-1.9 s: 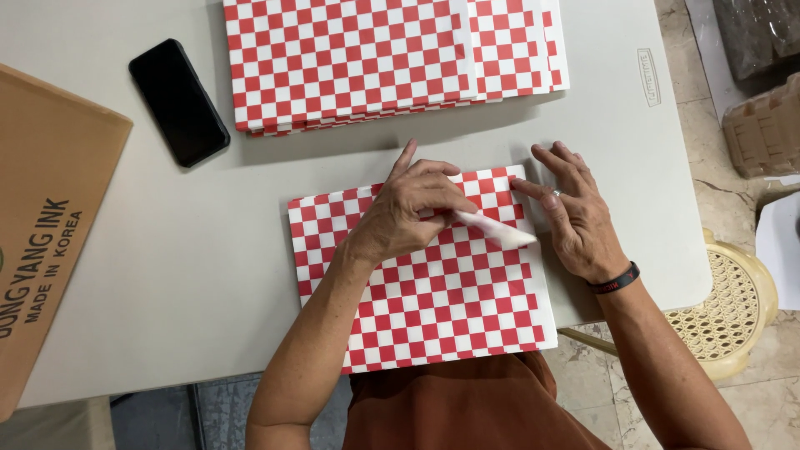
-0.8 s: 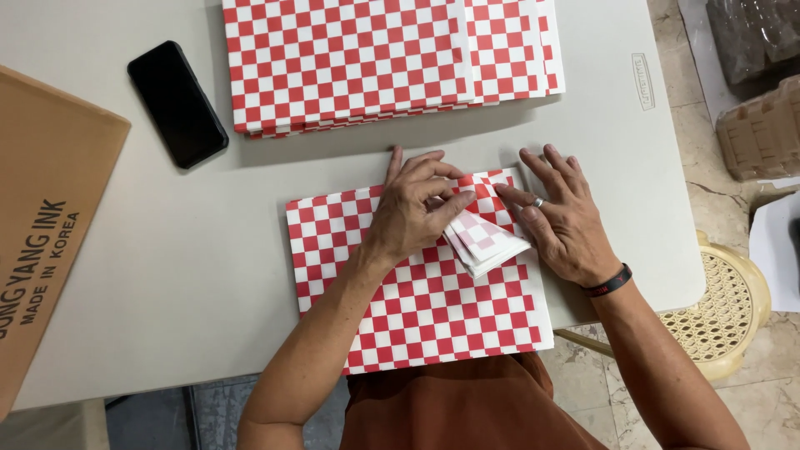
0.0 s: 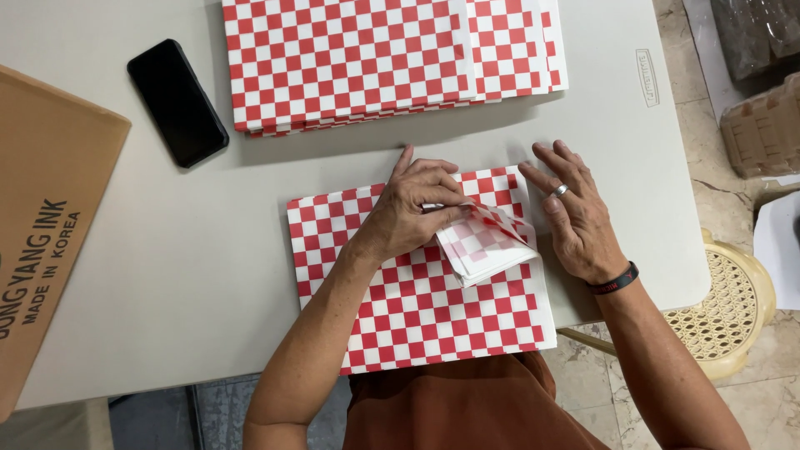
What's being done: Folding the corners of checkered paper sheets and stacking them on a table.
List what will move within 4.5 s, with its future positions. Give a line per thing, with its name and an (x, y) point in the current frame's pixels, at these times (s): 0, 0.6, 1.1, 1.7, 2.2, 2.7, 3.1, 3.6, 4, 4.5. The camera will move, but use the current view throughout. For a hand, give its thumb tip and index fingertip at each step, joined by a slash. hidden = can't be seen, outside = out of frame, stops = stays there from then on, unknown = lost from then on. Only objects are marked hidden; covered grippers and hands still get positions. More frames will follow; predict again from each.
left hand: (467, 213)/(468, 206) (471, 203)/(448, 214) (477, 209)/(474, 174) (477, 207)/(467, 195) (475, 204)/(456, 209) (469, 191)/(457, 213) (477, 204)/(461, 200) (476, 201)/(454, 206) (475, 196)/(456, 208) (477, 202)/(461, 193)
right hand: (551, 198)/(521, 165) (538, 200)/(513, 179) (549, 199)/(520, 164) (526, 209)/(499, 181) (526, 205)/(503, 184) (543, 198)/(513, 178) (524, 211)/(499, 185) (527, 205)/(504, 181) (547, 200)/(515, 176) (534, 205)/(505, 176)

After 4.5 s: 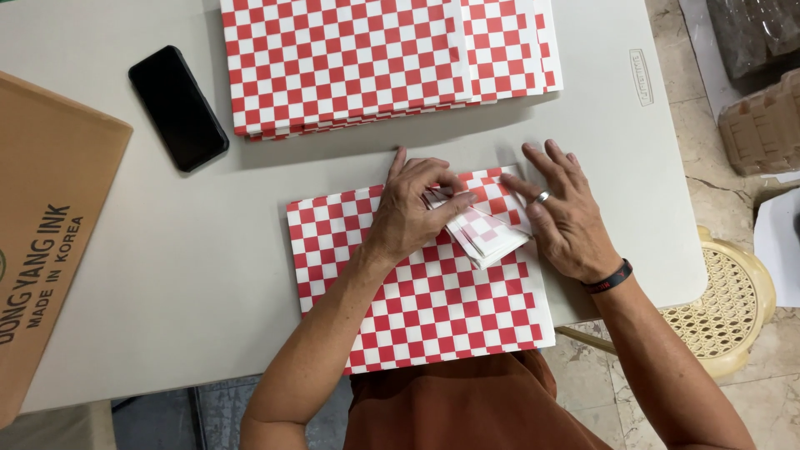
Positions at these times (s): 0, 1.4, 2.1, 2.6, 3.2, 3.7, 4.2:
left hand: (474, 201)/(459, 193) (477, 201)/(456, 172) (473, 195)/(459, 180) (467, 195)/(447, 212) (470, 192)/(454, 209) (471, 198)/(457, 195) (473, 195)/(448, 210)

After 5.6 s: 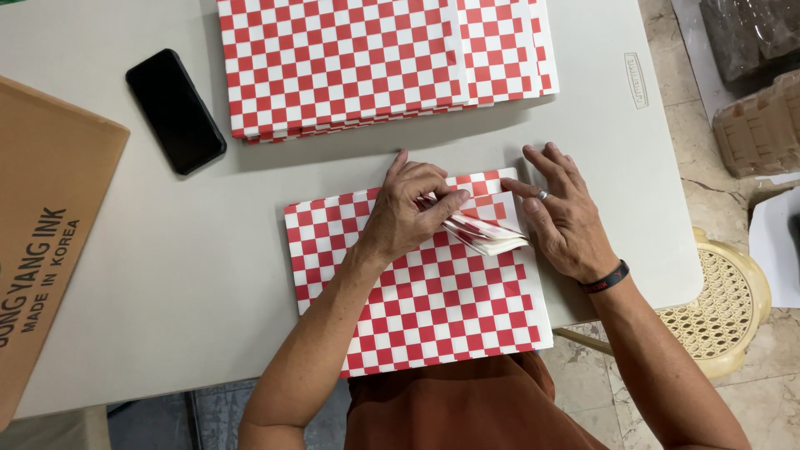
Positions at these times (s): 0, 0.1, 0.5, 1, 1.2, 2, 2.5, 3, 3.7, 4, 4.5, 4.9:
left hand: (469, 196)/(451, 205) (469, 194)/(447, 211) (469, 196)/(447, 208) (467, 193)/(445, 209) (468, 193)/(448, 200) (469, 190)/(451, 192) (468, 193)/(444, 209) (467, 193)/(445, 207) (468, 194)/(444, 209) (467, 194)/(446, 206) (470, 194)/(447, 208) (471, 198)/(453, 183)
right hand: (529, 199)/(504, 180) (527, 202)/(502, 181) (540, 199)/(511, 169) (521, 209)/(495, 186) (541, 198)/(509, 173) (540, 198)/(509, 171) (518, 211)/(492, 186) (524, 204)/(500, 183) (525, 204)/(500, 181) (518, 211)/(492, 185) (528, 203)/(503, 180) (535, 200)/(506, 177)

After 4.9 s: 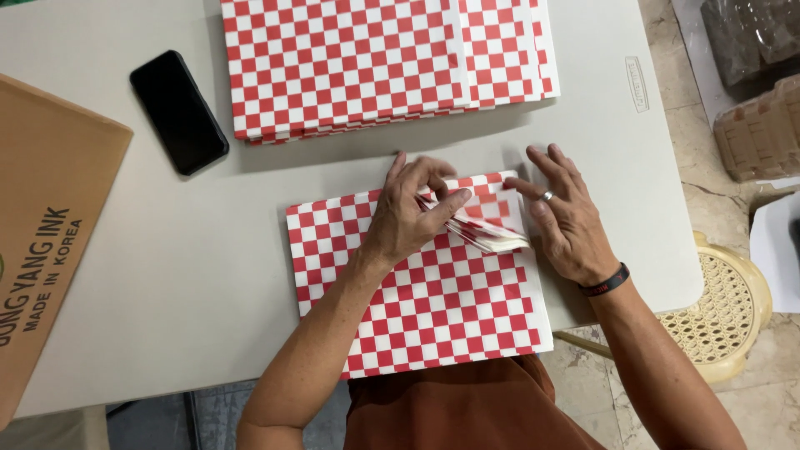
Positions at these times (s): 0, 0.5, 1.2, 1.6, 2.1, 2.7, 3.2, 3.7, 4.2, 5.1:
left hand: (472, 199)/(454, 184) (470, 199)/(448, 209) (470, 199)/(453, 198) (469, 196)/(445, 208) (469, 195)/(454, 185) (470, 193)/(451, 192) (473, 200)/(449, 187) (467, 187)/(446, 210) (469, 187)/(448, 209) (328, 283)/(333, 266)
right hand: (535, 202)/(506, 178) (520, 210)/(495, 185) (522, 208)/(496, 181) (523, 205)/(499, 182) (535, 200)/(506, 177) (538, 199)/(508, 178) (534, 201)/(505, 176) (521, 208)/(494, 185) (539, 206)/(507, 170) (535, 242)/(533, 238)

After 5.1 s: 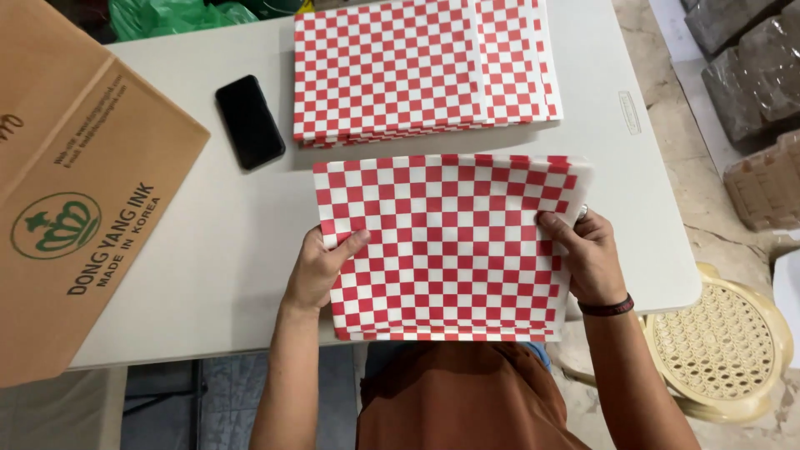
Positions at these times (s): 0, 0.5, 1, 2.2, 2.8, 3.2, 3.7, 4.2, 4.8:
batch of crimson-and-white checkered paper sheets: (448, 245) (454, 218) (450, 201) (442, 53) (447, 64) stops
batch of red-and-white checkered paper sheets: hidden (447, 278) (447, 278) (447, 278) (447, 278) (447, 267) (467, 291) (499, 326) (505, 216)
left hand: (367, 229)/(371, 221) (367, 237)/(362, 222) (368, 233)/(371, 234) (367, 69)/(363, 62) (385, 106)/(378, 88) (385, 227)/(352, 196) (432, 221)/(422, 198) (355, 262)/(339, 232) (379, 215)/(379, 199)
right hand: (540, 214)/(539, 211) (575, 210)/(589, 199) (571, 224)/(581, 201) (520, 45)/(526, 44) (545, 61)/(550, 62) (521, 206)/(545, 197) (608, 320)/(555, 318) (581, 336)/(583, 315) (608, 227)/(615, 202)

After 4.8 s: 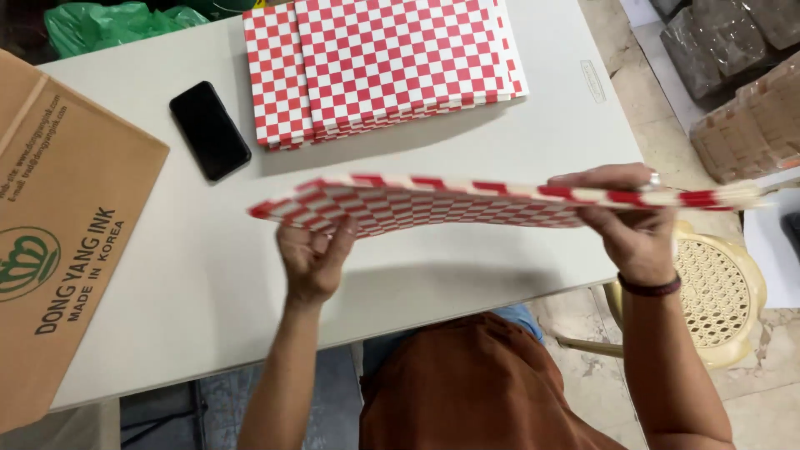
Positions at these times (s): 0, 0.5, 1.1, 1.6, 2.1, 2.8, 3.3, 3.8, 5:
batch of red-and-white checkered paper sheets: (481, 205) (475, 177) (448, 240) (434, 260) (420, 245) (421, 242) (421, 242) (421, 242) (417, 226)
left hand: (350, 222)/(349, 205) (374, 202)/(377, 200) (375, 232)/(375, 238) (360, 242)/(357, 236) (351, 254)/(327, 222) (474, 190)/(489, 158) (438, 169)/(431, 130) (445, 179)/(448, 152) (454, 167)/(447, 173)
right hand: (582, 208)/(587, 181) (549, 185)/(552, 164) (546, 224)/(514, 202) (535, 225)/(505, 212) (486, 200)/(496, 194) (492, 204)/(490, 175) (512, 281)/(517, 235) (518, 304)/(533, 279) (499, 183)/(486, 145)

